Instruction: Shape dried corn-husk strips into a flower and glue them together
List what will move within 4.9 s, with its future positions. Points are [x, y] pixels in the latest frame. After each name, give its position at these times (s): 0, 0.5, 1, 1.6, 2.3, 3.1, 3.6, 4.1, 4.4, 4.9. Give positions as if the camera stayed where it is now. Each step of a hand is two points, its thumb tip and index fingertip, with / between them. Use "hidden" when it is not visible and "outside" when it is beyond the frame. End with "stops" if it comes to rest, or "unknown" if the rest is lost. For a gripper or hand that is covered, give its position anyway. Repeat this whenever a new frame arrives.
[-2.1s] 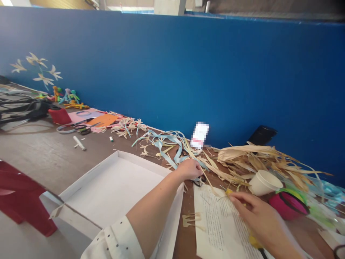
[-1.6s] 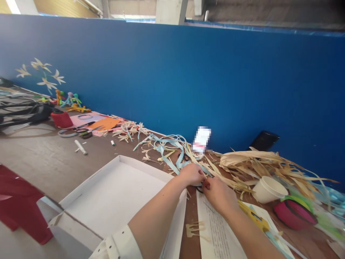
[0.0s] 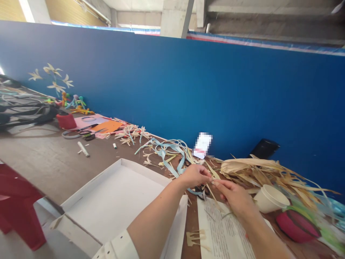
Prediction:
left hand: [213, 180]/[210, 179] [213, 182]/[210, 180] [212, 178]/[209, 176] [215, 180]/[211, 179] [214, 181]/[211, 180] [215, 175]/[212, 175] [217, 175]/[213, 176] [219, 177]/[214, 177] stops
right hand: [215, 181]/[212, 182] [219, 183]/[218, 184] [218, 185]/[218, 188] [218, 185]/[215, 184] [216, 187]/[216, 188] [219, 170]/[220, 171] stops

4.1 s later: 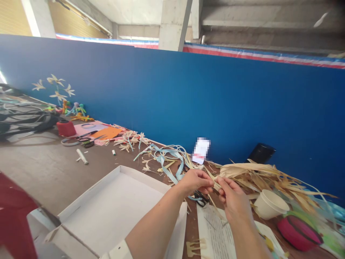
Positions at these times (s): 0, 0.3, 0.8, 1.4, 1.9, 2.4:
right hand: [217, 177]/[218, 177] [218, 177]/[219, 177] [217, 176]/[219, 177] [218, 177]/[219, 178] [218, 177]/[218, 178] [236, 192]/[235, 190]

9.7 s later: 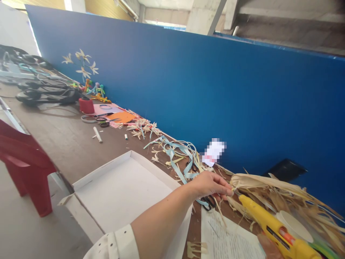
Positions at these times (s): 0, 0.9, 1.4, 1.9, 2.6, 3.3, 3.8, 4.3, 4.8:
pale corn-husk strip: [232, 187] [230, 182] [230, 181] [230, 182] [223, 210] [236, 202] [234, 202] [233, 201] hidden
yellow hot glue gun: hidden hidden [283, 229] [280, 231] [296, 235] [278, 215] [274, 215] [272, 215] [271, 214]
left hand: [236, 194]/[232, 191] [230, 186]/[226, 184] [230, 185]/[224, 184] [231, 186]/[225, 184] [221, 200]/[220, 198] [230, 198]/[222, 198] unknown

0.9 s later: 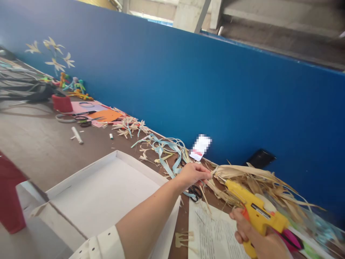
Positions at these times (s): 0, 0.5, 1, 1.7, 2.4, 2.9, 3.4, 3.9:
pale corn-husk strip: [213, 173] [213, 172] [214, 173] [208, 200] [219, 191] [218, 191] [217, 190] hidden
yellow hot glue gun: hidden [255, 209] [253, 211] [266, 212] [252, 198] [249, 198] stops
left hand: [214, 177]/[211, 175] [213, 176]/[209, 176] [214, 177]/[209, 176] [207, 191]/[205, 189] [214, 188]/[207, 189] unknown

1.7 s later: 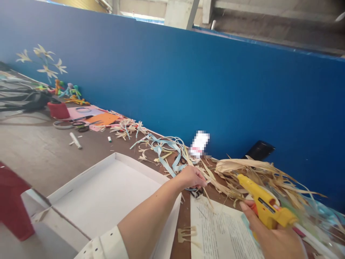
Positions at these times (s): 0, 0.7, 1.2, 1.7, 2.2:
pale corn-husk strip: [208, 194] [218, 185] [217, 185] [216, 185] hidden
yellow hot glue gun: [264, 202] [250, 189] [247, 190] stops
left hand: [206, 186]/[205, 184] [213, 183]/[207, 184] unknown
right hand: [244, 203]/[247, 205] [234, 187]/[233, 185] [232, 189]/[232, 186] [231, 190]/[231, 186] [232, 188]/[231, 181]

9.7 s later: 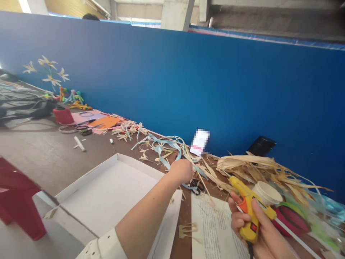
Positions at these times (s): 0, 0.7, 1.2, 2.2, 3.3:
pale corn-husk strip: hidden hidden hidden [216, 180] [207, 189]
yellow hot glue gun: [250, 201] [248, 204] [251, 208] [252, 207] [251, 217]
left hand: [191, 173]/[190, 175] [189, 177]/[192, 173] [200, 185]/[195, 182] [208, 177]/[209, 180] [202, 185]/[203, 185]
right hand: [250, 202]/[237, 192] [246, 206]/[239, 193] [251, 209]/[243, 201] [249, 207]/[236, 201] [244, 216]/[237, 216]

